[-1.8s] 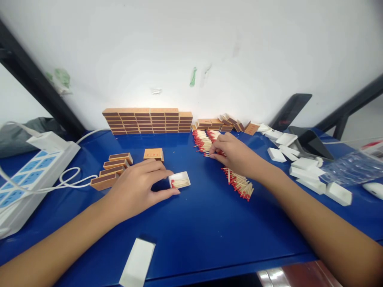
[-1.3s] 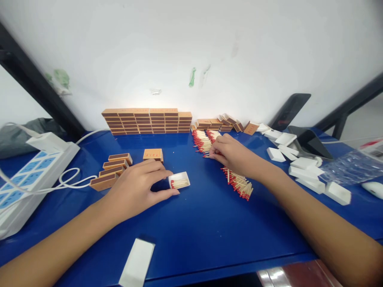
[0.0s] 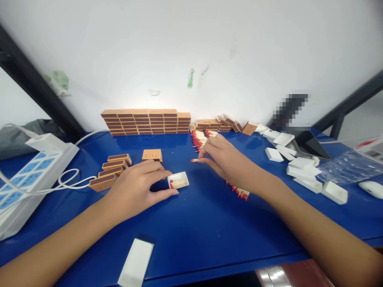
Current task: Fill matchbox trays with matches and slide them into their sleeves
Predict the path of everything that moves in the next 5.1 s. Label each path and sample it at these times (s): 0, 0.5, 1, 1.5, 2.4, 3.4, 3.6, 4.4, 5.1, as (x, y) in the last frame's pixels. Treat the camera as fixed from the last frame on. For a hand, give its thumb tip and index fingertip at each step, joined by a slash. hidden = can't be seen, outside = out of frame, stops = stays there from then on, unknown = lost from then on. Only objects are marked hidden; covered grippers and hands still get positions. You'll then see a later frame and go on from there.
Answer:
small bunch of red-tipped matches: (197, 160) (183, 177) (182, 178) (180, 181) hidden hidden hidden hidden hidden
small bunch of red-tipped matches: hidden hidden hidden hidden hidden (206, 152) (206, 154) (193, 165) (185, 172)
right hand: (200, 158)/(201, 162) (186, 173)/(188, 175) (188, 171)/(187, 177) (184, 177)/(184, 177) (208, 152)/(205, 153) (207, 152)/(205, 154) (208, 152)/(208, 155) (194, 164)/(197, 166) (189, 170)/(189, 174)

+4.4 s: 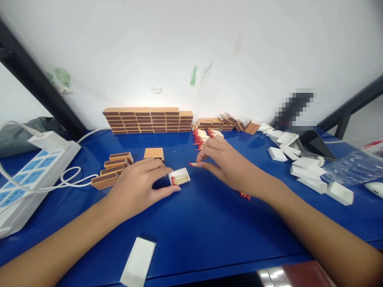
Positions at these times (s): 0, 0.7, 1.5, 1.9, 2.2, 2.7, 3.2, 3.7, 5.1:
small bunch of red-tipped matches: (195, 164) (188, 171) (188, 171) (187, 171) (187, 170) (183, 179) hidden hidden hidden
right hand: (197, 163)/(199, 165) (191, 169)/(192, 173) (192, 168)/(192, 171) (192, 168)/(192, 171) (191, 168)/(192, 171) (185, 173)/(186, 177) (211, 150)/(210, 153) (211, 150)/(208, 152) (208, 153)/(210, 154)

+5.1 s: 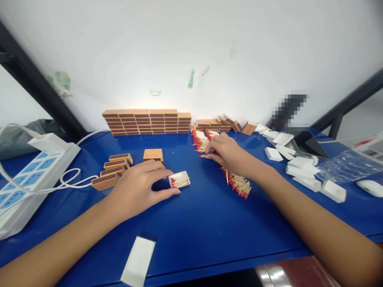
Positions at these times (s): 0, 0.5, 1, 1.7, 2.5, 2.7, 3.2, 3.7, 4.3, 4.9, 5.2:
small bunch of red-tipped matches: (205, 156) (204, 157) (184, 176) (185, 175) (181, 179) (181, 180) (181, 180) (182, 182) (182, 183) (182, 180) (183, 179)
right hand: (206, 154)/(208, 155) (207, 153)/(209, 157) (187, 173)/(189, 176) (187, 171)/(190, 175) (186, 175)/(189, 177) (186, 174)/(188, 177) (187, 176)/(188, 179) (187, 177)/(188, 180) (183, 178)/(187, 181) (187, 175)/(191, 178) (191, 173)/(193, 176)

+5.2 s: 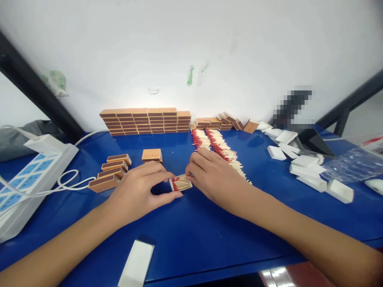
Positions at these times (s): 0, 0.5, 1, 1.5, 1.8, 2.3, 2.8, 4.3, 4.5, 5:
small bunch of red-tipped matches: (182, 180) (181, 182) (184, 176) (185, 174) (187, 170) (182, 175) (181, 181) hidden hidden hidden
small bunch of red-tipped matches: hidden hidden hidden hidden hidden hidden hidden (204, 153) (202, 155) (196, 159)
right hand: (190, 174)/(192, 176) (189, 174)/(192, 177) (192, 171)/(193, 173) (192, 170)/(193, 172) (190, 167)/(195, 168) (188, 170)/(190, 175) (182, 176)/(184, 179) (207, 153)/(207, 156) (206, 153)/(208, 156) (201, 157)/(203, 161)

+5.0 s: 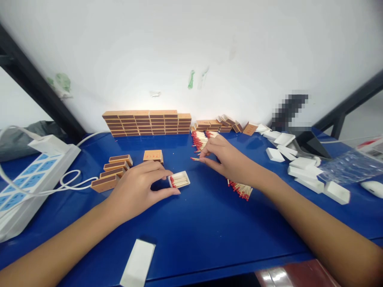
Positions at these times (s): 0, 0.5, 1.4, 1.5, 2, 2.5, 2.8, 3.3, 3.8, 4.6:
small bunch of red-tipped matches: (197, 159) (182, 178) hidden hidden hidden hidden hidden hidden hidden hidden
small bunch of red-tipped matches: hidden hidden (203, 153) (203, 153) (204, 156) (203, 156) (202, 158) (203, 161) (203, 163) (201, 164)
right hand: (202, 158)/(203, 162) (186, 177)/(186, 180) (208, 152)/(206, 153) (208, 153)/(203, 154) (208, 149)/(209, 152) (206, 149)/(210, 154) (205, 152)/(207, 155) (205, 156)/(208, 159) (208, 164)/(212, 165) (202, 161)/(206, 165)

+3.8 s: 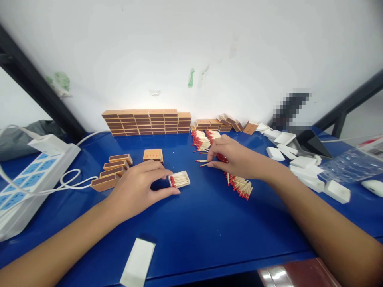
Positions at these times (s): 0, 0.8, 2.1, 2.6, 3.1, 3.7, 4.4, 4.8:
small bunch of red-tipped matches: (203, 163) (201, 164) (204, 180) (205, 181) (204, 177) (204, 180) (205, 181) (204, 170)
right hand: (208, 163)/(212, 165) (203, 161)/(206, 165) (200, 173)/(203, 177) (206, 179)/(202, 183) (210, 184)/(214, 183) (214, 182)/(215, 182) (202, 184)/(202, 181) (204, 169)/(204, 171)

